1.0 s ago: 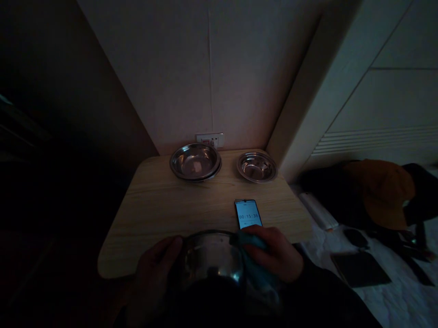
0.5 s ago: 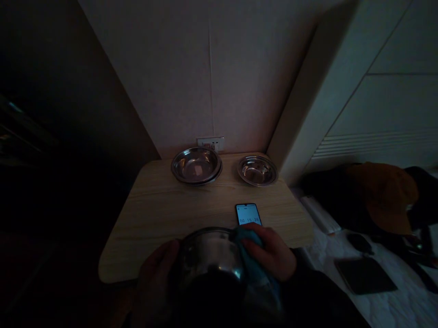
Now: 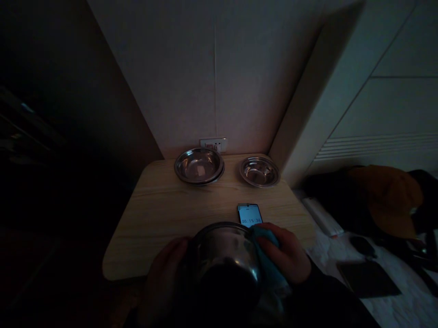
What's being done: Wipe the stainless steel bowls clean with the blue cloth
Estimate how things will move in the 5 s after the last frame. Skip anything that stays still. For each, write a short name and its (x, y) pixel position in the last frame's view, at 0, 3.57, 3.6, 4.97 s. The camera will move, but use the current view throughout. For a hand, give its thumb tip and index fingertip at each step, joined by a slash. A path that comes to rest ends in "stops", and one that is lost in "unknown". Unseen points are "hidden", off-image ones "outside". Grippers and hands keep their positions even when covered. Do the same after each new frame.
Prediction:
stainless steel bowl: (224, 264) (192, 235) (194, 232) (189, 230)
blue cloth: (270, 261) (216, 272) (216, 272) (245, 261)
left hand: (190, 237)/(195, 239) (170, 247)/(178, 240) (174, 248)/(180, 241) (221, 256)/(216, 231)

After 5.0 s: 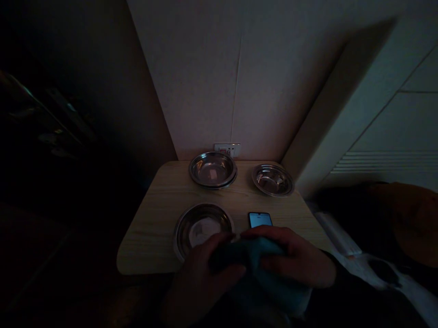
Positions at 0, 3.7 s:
blue cloth: (260, 272) (200, 250)
left hand: (235, 263)/(229, 237) (182, 234)/(189, 224)
right hand: (264, 261)/(243, 236) (211, 258)/(189, 260)

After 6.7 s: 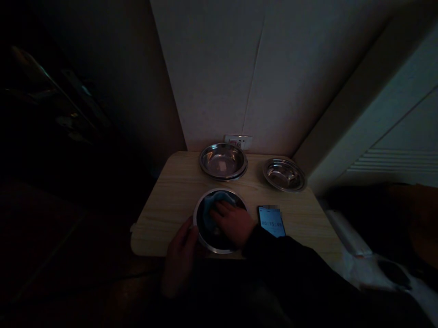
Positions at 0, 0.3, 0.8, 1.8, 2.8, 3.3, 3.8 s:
stainless steel bowl: (221, 220) (217, 223) (221, 222) (225, 224) (217, 240) (195, 251) (195, 237)
blue cloth: (216, 210) (211, 228) (221, 217) (219, 234) (237, 204) (209, 187) (203, 192)
left hand: (199, 225)/(197, 215) (195, 224)/(196, 214) (197, 222)/(198, 213) (201, 221)/(202, 214) (190, 233)/(194, 228) (163, 249)/(170, 242) (162, 237)/(168, 224)
right hand: (217, 221)/(209, 214) (223, 238)/(213, 239) (226, 229)/(216, 223) (231, 239)/(221, 240) (248, 202)/(227, 192) (219, 196)/(204, 190) (223, 198)/(212, 193)

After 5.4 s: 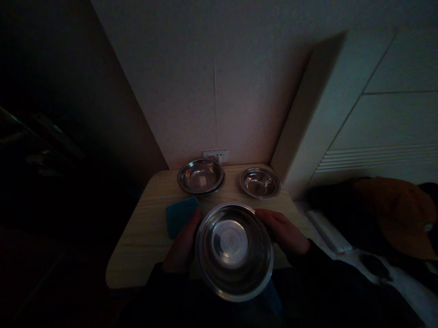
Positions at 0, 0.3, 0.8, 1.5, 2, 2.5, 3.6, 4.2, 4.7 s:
stainless steel bowl: (234, 251) (237, 213) (242, 204) (239, 206) (240, 201) (254, 186) hidden hidden hidden
small stainless steel bowl: (259, 182) (259, 182) (259, 182) (259, 184) (287, 189) (295, 181) (258, 190) (256, 192) (256, 188)
left hand: (202, 210)/(214, 220) (204, 210)/(213, 209) (221, 205)/(222, 204) (219, 205)/(222, 204) (222, 201)/(225, 201) (237, 188)/(241, 189) (241, 191)/(240, 187) (239, 190)/(237, 186) (241, 187)/(238, 183)
right hand: (255, 212)/(247, 220) (266, 205)/(260, 206) (281, 194)/(276, 194) (274, 182)/(272, 183) (308, 191)/(302, 188) (316, 182)/(309, 180) (276, 186)/(271, 186) (276, 189)/(270, 190) (274, 184)/(269, 184)

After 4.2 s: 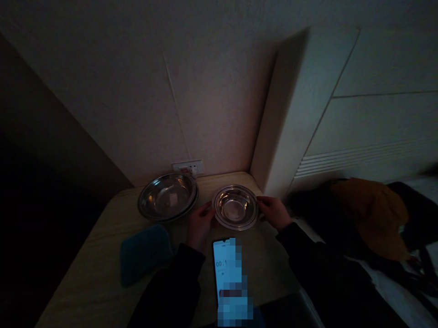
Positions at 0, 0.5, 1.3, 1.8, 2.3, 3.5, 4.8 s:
blue cloth: (145, 254) (145, 254) (148, 251) (140, 252) (138, 283) (141, 309) (126, 300)
left hand: (215, 208)/(214, 202) (217, 204)/(215, 199) (131, 257)/(122, 252) (122, 271)/(122, 262) (106, 287)/(121, 276) (114, 262)/(123, 250) (74, 320)/(86, 308)
right hand: (256, 202)/(250, 202) (254, 196)/(249, 195) (200, 230)/(198, 230) (159, 248)/(158, 243) (153, 276)/(161, 257) (149, 265)/(152, 241) (166, 269)/(176, 264)

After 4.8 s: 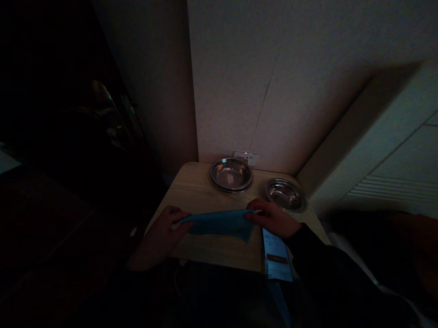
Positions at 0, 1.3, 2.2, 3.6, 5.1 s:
blue cloth: (219, 223) (226, 235) (213, 231) stops
left hand: (195, 220)/(194, 218) (209, 215)/(206, 217) (198, 200)/(196, 199) (216, 172)/(219, 171) (215, 181)/(209, 177)
right hand: (245, 215)/(247, 217) (250, 219)/(253, 220) (252, 183)/(251, 184) (249, 171)/(247, 174) (261, 173)/(260, 169)

